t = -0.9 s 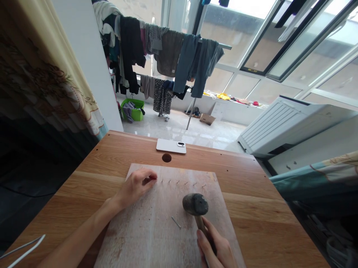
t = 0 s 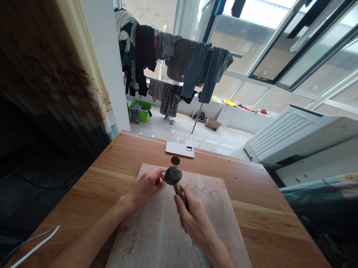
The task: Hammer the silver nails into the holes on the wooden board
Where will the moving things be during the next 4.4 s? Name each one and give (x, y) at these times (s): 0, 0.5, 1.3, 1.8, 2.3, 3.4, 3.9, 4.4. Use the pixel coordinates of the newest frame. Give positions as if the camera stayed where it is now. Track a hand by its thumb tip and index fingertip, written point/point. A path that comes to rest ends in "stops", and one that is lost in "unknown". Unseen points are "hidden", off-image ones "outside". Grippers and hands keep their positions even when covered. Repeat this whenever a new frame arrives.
black-headed mallet with white grip: (177, 188) (185, 194) (213, 219) (211, 220) (207, 219) (174, 184) (171, 189) (173, 189)
silver nail: (184, 224) (184, 224) (166, 192) (156, 175) (158, 179) (159, 177) (157, 178) hidden
left hand: (162, 181)/(170, 173) (163, 181)/(169, 172) (198, 239)/(196, 236) (156, 175)/(158, 173) (156, 179)/(158, 179) (156, 180)/(159, 179) (154, 179)/(161, 174) (154, 179)/(160, 175)
right hand: (176, 195)/(171, 191) (183, 203)/(177, 196) (209, 229)/(199, 219) (210, 230)/(201, 221) (206, 228)/(197, 220) (170, 190)/(165, 187) (166, 195)/(161, 190) (167, 196)/(160, 194)

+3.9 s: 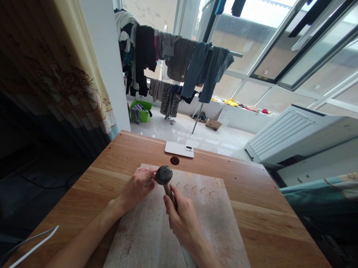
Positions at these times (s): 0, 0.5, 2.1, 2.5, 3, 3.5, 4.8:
black-headed mallet with white grip: (168, 188) (166, 189) (230, 234) stops
wooden board with holes: (176, 220) (176, 220) (210, 226) (254, 237) (237, 230) (198, 218) (199, 219)
silver nail: (156, 178) hidden (190, 183) (190, 183) (190, 183) (190, 183) (179, 179)
silver nail: (211, 192) (211, 192) (211, 192) (211, 192) (211, 192) (211, 192) (230, 189)
left hand: (153, 179)/(160, 174) (153, 179)/(159, 175) (170, 237)/(179, 221) (225, 259)/(230, 242) (201, 239)/(212, 239) (155, 226)/(161, 222) (182, 180)/(180, 182)

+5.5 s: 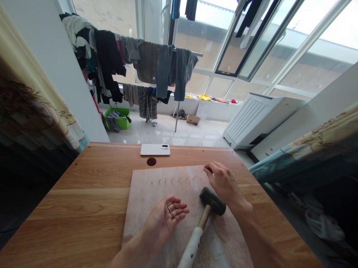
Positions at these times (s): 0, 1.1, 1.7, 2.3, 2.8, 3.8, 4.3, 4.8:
bunch of silver nails: (170, 210) (165, 213) (160, 215) (162, 215) (160, 213) (154, 212) (149, 210) (154, 213)
left hand: (174, 195)/(178, 200) (165, 196)/(172, 199) (165, 201)/(166, 197) (165, 198)/(168, 200) (164, 199)/(166, 198) (155, 197)/(160, 199) (153, 197)/(155, 194) (152, 196)/(159, 196)
right hand: (204, 168)/(203, 172) (192, 175)/(191, 179) (189, 175)/(188, 179) (186, 179)/(184, 185) (180, 178)/(180, 180) (174, 174)/(173, 181) (166, 181)/(167, 184) (165, 180)/(163, 186)

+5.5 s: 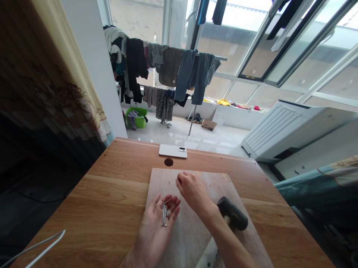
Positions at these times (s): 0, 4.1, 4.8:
black-headed mallet with white grip: (223, 226) (223, 226) (224, 216)
bunch of silver nails: (164, 213) (155, 206) (155, 206)
left hand: (163, 196)/(170, 196) (117, 220)/(119, 219) (156, 199)/(153, 200)

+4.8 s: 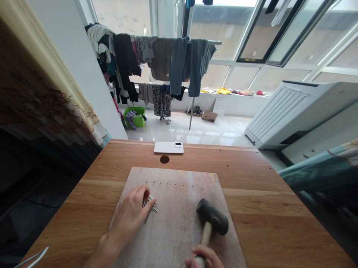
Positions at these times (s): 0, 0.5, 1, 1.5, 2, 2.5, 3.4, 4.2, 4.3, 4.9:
black-headed mallet with white grip: (213, 216) (223, 206) (221, 203) (223, 201) (222, 205) (218, 204) (215, 204) (220, 203) stops
silver nail: hidden (193, 185) (204, 186) stops
left hand: (152, 198)/(149, 200) (192, 188)/(196, 187) (202, 187)/(207, 189) (202, 188)/(206, 184) (202, 187)/(206, 183) (202, 188)/(206, 184) (201, 188)/(207, 184) (151, 196)/(150, 196) (151, 196)/(150, 198) (179, 188)/(180, 194)

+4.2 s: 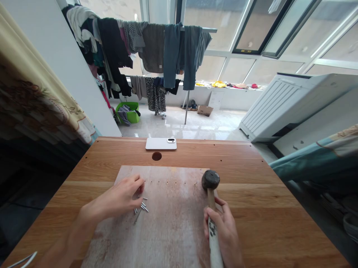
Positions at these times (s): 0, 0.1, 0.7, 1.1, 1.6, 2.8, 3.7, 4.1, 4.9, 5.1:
black-headed mallet with white grip: (211, 199) (209, 200) (209, 200) (209, 199) (211, 200) (202, 198) (198, 199) (199, 201) (205, 198) (203, 198)
silver nail: hidden hidden (173, 185) (184, 182) stops
left hand: (141, 196)/(140, 197) (141, 196)/(139, 199) (170, 187)/(170, 193) (180, 181)/(184, 186) (184, 182)/(191, 184) (184, 183)/(189, 181) (184, 183)/(189, 181) (184, 183)/(189, 177) (139, 206)/(144, 206) (136, 211)/(141, 214)
right hand: (207, 203)/(210, 198) (205, 203)/(209, 198) (205, 203)/(209, 197) (205, 202)/(209, 197) (207, 203)/(210, 197) (200, 208)/(201, 196) (198, 207)/(197, 197) (198, 208)/(199, 199) (205, 206)/(205, 197) (204, 207)/(204, 198)

